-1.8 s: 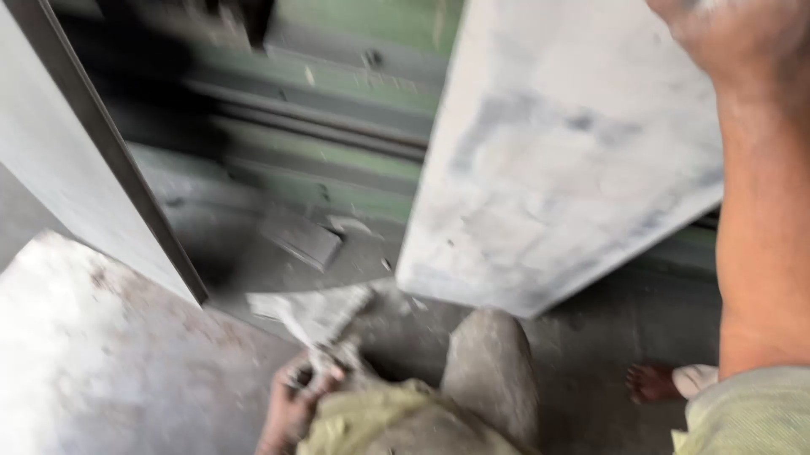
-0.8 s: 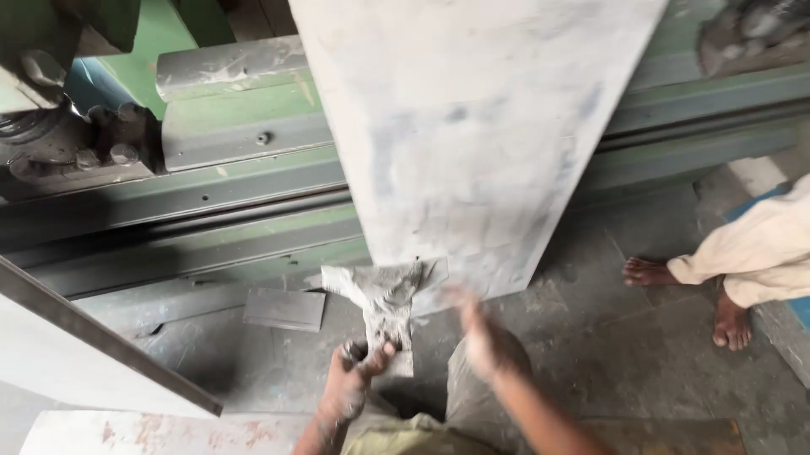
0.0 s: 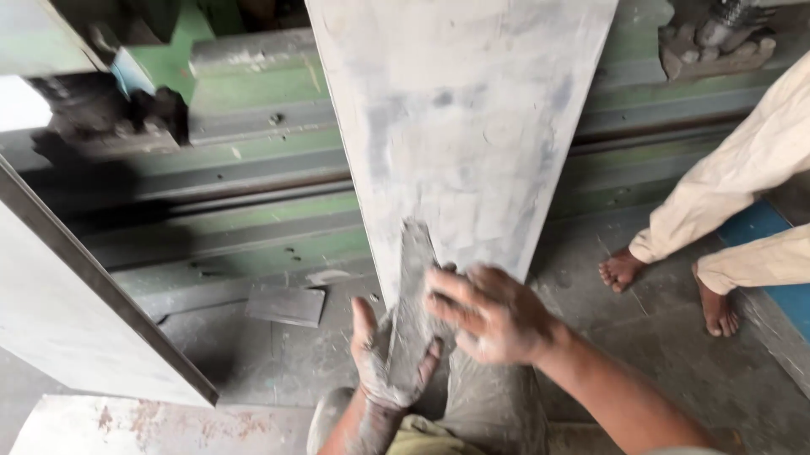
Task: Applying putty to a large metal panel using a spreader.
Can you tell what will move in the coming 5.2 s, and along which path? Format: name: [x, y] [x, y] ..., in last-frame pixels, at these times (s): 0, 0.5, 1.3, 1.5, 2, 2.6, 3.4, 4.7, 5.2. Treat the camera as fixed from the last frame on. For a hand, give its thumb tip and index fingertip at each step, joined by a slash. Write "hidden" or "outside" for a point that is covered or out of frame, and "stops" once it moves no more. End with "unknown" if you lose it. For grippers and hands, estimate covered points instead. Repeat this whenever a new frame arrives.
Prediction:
putty-covered wide T-shaped spreader: [420, 303] [449, 328] [590, 69] [599, 36] [344, 80] [410, 305] [577, 122] [389, 376] [465, 355]
left hand: [346, 296]/[436, 280] [304, 275]/[370, 235] [293, 342]/[358, 330] [295, 348]/[360, 335] [322, 314]/[384, 296] [271, 317]/[346, 286] [270, 353]/[316, 343] [329, 295]/[382, 268] [376, 149]/[347, 88]
right hand: [456, 325]/[431, 306] [440, 345]/[434, 308] [626, 27]/[583, 38] outside [284, 58]/[348, 24] [426, 337]/[404, 282] [592, 102]/[573, 94] [418, 381]/[380, 353] [492, 366]/[448, 330]

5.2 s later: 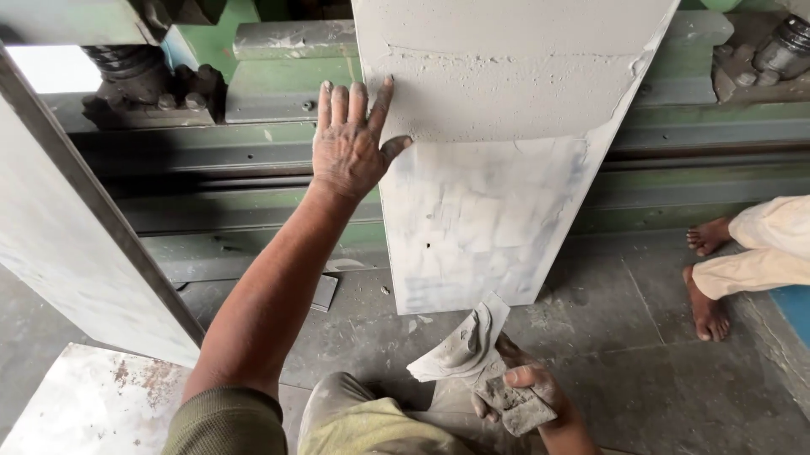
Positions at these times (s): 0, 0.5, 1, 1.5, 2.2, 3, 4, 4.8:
putty-covered wide T-shaped spreader: [481, 363] [461, 371] [470, 351] [579, 221] [332, 167] [392, 146] [639, 30] [534, 254]
left hand: [413, 144]/[389, 80] [380, 168]/[349, 125] [301, 297]/[286, 291] [339, 329]/[332, 329] [391, 326]/[395, 313] [374, 341]/[368, 332] [452, 278]/[472, 257] [483, 244]/[510, 249]
right hand: [508, 379]/[466, 335] [492, 384]/[453, 356] [495, 356]/[460, 339] [595, 215]/[567, 215] [310, 172]/[349, 159] [380, 179]/[380, 139] [623, 89]/[600, 57] [551, 266]/[549, 229]

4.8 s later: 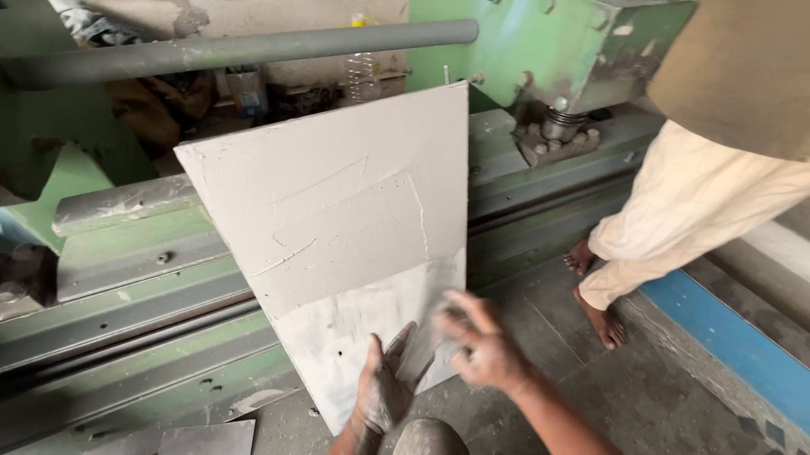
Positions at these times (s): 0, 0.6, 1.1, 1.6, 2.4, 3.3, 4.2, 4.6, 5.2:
putty-covered wide T-shaped spreader: [433, 339] [474, 302] [538, 116] [501, 127] outside [450, 267] [236, 429] [282, 369] [258, 151]
left hand: [388, 341]/[416, 333] [175, 385]/[258, 331] outside outside [252, 437]/[306, 406] outside [150, 411]/[103, 399] [205, 401]/[193, 396] outside
right hand: [453, 343]/[437, 313] [489, 323]/[473, 299] [504, 133]/[511, 119] [476, 127]/[466, 124] outside/[313, 447] [432, 265]/[445, 262] outside/[240, 445] [303, 395]/[287, 355] [258, 196]/[242, 152]

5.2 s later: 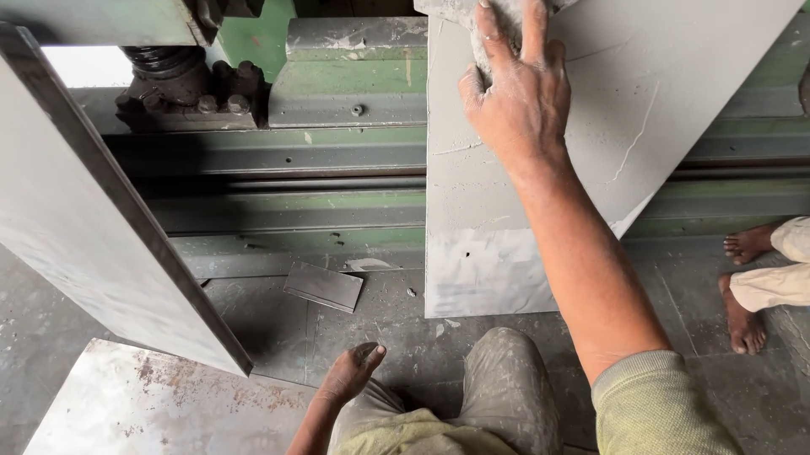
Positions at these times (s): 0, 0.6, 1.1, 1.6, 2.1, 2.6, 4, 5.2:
putty-covered wide T-shaped spreader: [502, 19] [469, 245] [474, 304] [498, 293] [583, 11] [521, 230] [525, 256] [609, 196]
left hand: [384, 347]/[374, 345] [381, 305]/[387, 303] [390, 266]/[435, 263] [343, 241]/[443, 231] [362, 325]/[409, 327] [357, 304]/[402, 299] [353, 254]/[448, 215] [396, 298]/[445, 300]
right hand: [477, 77]/[486, 16] [450, 286]/[456, 248] [488, 340]/[482, 301] [504, 294]/[498, 290] [553, 68]/[583, 9] [504, 263]/[517, 225] [530, 277]/[523, 246] [591, 221]/[608, 184]

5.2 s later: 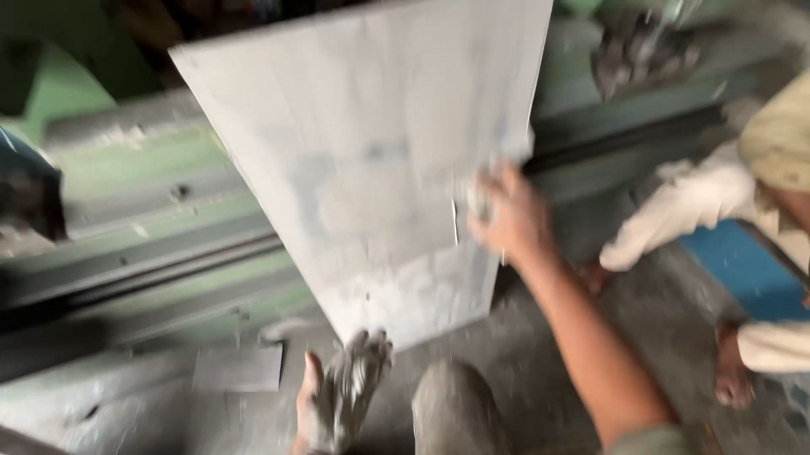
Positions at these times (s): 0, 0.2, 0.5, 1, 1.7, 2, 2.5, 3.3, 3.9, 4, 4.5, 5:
putty-covered wide T-shaped spreader: [483, 183] [483, 229] [480, 255] [352, 282] [335, 312] [451, 62] [465, 42] [362, 399] [384, 290] [343, 309] [262, 338] outside
left hand: [305, 347]/[365, 328] [291, 349]/[352, 329] [262, 369]/[324, 345] [210, 450]/[268, 407] [149, 434]/[200, 379] [212, 427]/[261, 384] [243, 419]/[287, 389] [222, 363]/[284, 334] outside/[224, 419] outside/[224, 421] [135, 450]/[191, 398] [270, 353]/[326, 316]
right hand: [475, 211]/[480, 172] [475, 260]/[480, 228] [470, 258]/[471, 240] [331, 279]/[368, 266] [345, 328]/[347, 286] [444, 125]/[447, 69] [441, 103]/[447, 47] [429, 345]/[412, 339] [371, 284]/[404, 274] [330, 292]/[367, 281] [262, 362]/[267, 327] outside

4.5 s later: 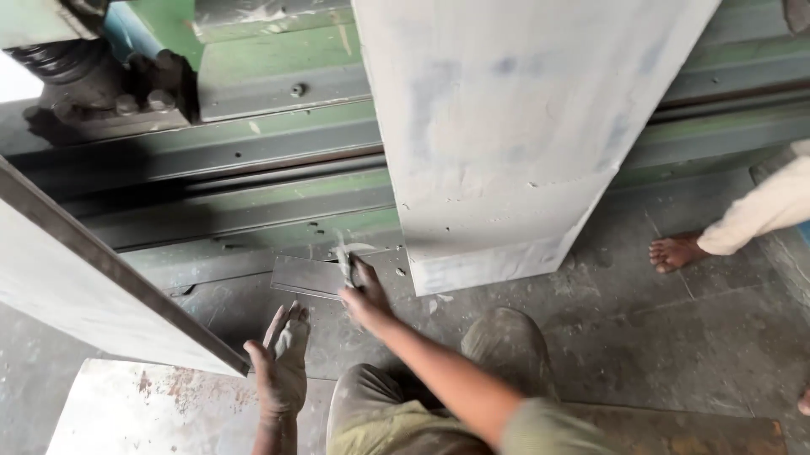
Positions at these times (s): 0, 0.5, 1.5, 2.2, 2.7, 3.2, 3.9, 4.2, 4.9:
putty-covered wide T-shaped spreader: [347, 267] [438, 404] [430, 10] outside [363, 65] outside [457, 21] [427, 265] [626, 236]
left hand: [243, 344]/[285, 309] [374, 285]/[421, 258] [272, 340]/[354, 287] [292, 335]/[348, 302] [324, 333]/[369, 305] [336, 332]/[375, 305] [320, 340]/[357, 314] [316, 341]/[353, 313] [299, 354]/[338, 337]
right hand: [346, 289]/[352, 258] [481, 425]/[420, 393] [462, 62]/[414, 44] outside [373, 103]/[357, 80] [447, 68]/[447, 1] [426, 98]/[429, 76] [439, 277]/[436, 251] [641, 253]/[643, 221]

